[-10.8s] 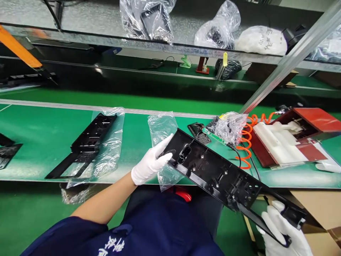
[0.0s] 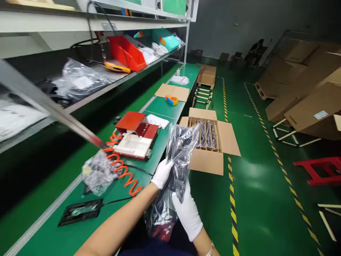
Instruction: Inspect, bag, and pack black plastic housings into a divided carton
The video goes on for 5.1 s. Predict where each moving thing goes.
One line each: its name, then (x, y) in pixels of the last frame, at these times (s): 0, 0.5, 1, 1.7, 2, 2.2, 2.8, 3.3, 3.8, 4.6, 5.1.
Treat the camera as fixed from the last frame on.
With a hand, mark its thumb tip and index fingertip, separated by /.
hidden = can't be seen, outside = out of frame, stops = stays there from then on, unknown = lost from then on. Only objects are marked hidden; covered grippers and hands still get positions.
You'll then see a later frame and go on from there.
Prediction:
black plastic housing: (173, 174) (206, 139) (194, 128) (193, 127) (193, 127) (193, 127) (193, 127) (190, 127) (189, 127) (192, 125) (188, 123)
bagged black plastic housing: hidden hidden (200, 126) (200, 126) (200, 127) (199, 129) (200, 127) (197, 123) (194, 126) (198, 127) (192, 127)
left hand: (175, 160)/(177, 158) (211, 170)/(207, 175) unknown
right hand: (168, 198)/(177, 180) (211, 146)/(211, 144) (195, 134)/(198, 134) (200, 133)/(199, 135) (197, 132)/(196, 131) (196, 132)/(198, 129) (197, 131)/(199, 130) (194, 128)/(196, 124) (193, 130)/(191, 127) (197, 131)/(199, 129) (195, 130)/(193, 127)

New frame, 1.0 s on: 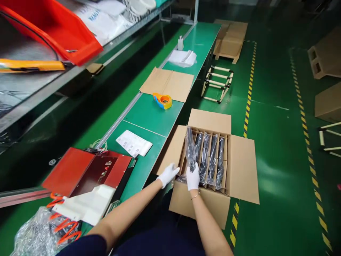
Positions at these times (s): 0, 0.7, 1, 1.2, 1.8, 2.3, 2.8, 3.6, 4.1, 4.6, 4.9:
black plastic housing: (191, 153) (187, 154) (188, 152) (189, 152) (188, 153) (184, 154) (182, 153) (187, 151) (179, 148) (185, 148) (189, 149)
bagged black plastic housing: (198, 149) (198, 149) (201, 150) (200, 152) (200, 150) (196, 147) (192, 149) (197, 149) (188, 151) (199, 151) (196, 152)
right hand: (190, 168)/(196, 163) (200, 162)/(199, 160) (196, 156)/(197, 150) (195, 152)/(199, 146) (196, 154)/(200, 150) (191, 154)/(194, 146) (188, 155)/(187, 150) (196, 157)/(200, 151) (191, 158)/(189, 152) (198, 158)/(197, 151) (196, 155)/(195, 148)

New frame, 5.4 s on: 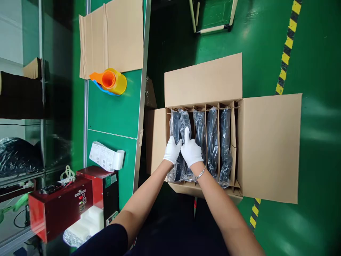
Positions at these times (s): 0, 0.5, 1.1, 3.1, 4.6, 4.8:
bagged black plastic housing: (213, 144) (213, 144) (212, 145) (202, 143) (213, 143) (208, 147)
left hand: (180, 141)/(177, 141) (181, 141)/(176, 135) (191, 139)/(181, 129) unknown
right hand: (185, 145)/(190, 129) (186, 141)/(197, 128) (211, 137)/(217, 129) (205, 155)/(205, 142) (224, 156)/(230, 145) (216, 163)/(219, 150)

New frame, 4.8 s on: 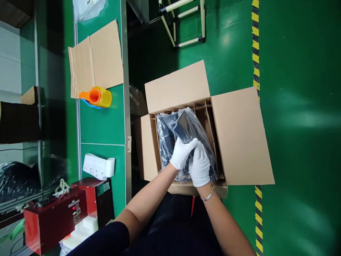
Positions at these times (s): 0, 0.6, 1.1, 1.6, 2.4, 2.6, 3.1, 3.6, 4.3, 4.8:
bagged black plastic housing: (182, 141) (176, 144) (188, 141) stops
bagged black plastic housing: (198, 142) (194, 143) (216, 137) (228, 141) (214, 156) (215, 154) (210, 147) (206, 140) (205, 140) (202, 138)
left hand: (199, 137)/(193, 132) (189, 140)/(183, 139) (202, 147)/(200, 135) (206, 160)/(204, 143) (208, 174)/(207, 153) (207, 175)/(206, 152) (188, 152)/(184, 141) (190, 154)/(188, 142) (190, 156)/(190, 144) (189, 158)/(189, 146)
right hand: (195, 155)/(195, 143) (186, 160)/(184, 149) (215, 151)/(222, 142) (228, 156)/(231, 147) (226, 151)/(221, 144) (222, 152)/(222, 140) (219, 146)/(224, 128) (208, 147)/(209, 130) (210, 142)/(214, 126) (195, 138)/(202, 128)

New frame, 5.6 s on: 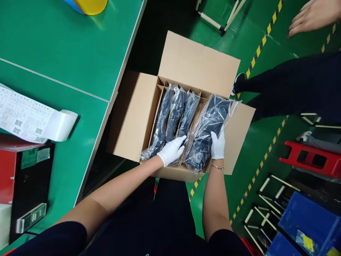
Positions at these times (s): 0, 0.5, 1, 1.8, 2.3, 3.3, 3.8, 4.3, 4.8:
bagged black plastic housing: (174, 121) (174, 121) (174, 121) (174, 121) (174, 121) (174, 121) (175, 124) (179, 127) (175, 135)
bagged black plastic housing: (186, 123) (186, 123) (186, 123) (188, 123) (199, 135) (193, 134) (198, 128) hidden hidden
bagged black plastic housing: (208, 132) (205, 132) (199, 134) (190, 135) (190, 135) (190, 135) (190, 135) hidden hidden
left hand: (183, 147)/(187, 137) (182, 148)/(185, 138) (180, 149)/(183, 139) (176, 150)/(179, 140) (176, 148)/(178, 137) (167, 149)/(171, 142) (165, 152)/(170, 144) (157, 145)/(159, 135) (164, 155)/(169, 142)
right hand: (213, 132)/(221, 123) (210, 136)/(219, 123) (208, 136)/(219, 123) (187, 127)/(197, 119) (202, 136)/(210, 123) (200, 134)/(210, 119) (182, 127)/(187, 119) (184, 131)/(195, 120) (187, 135)/(188, 132)

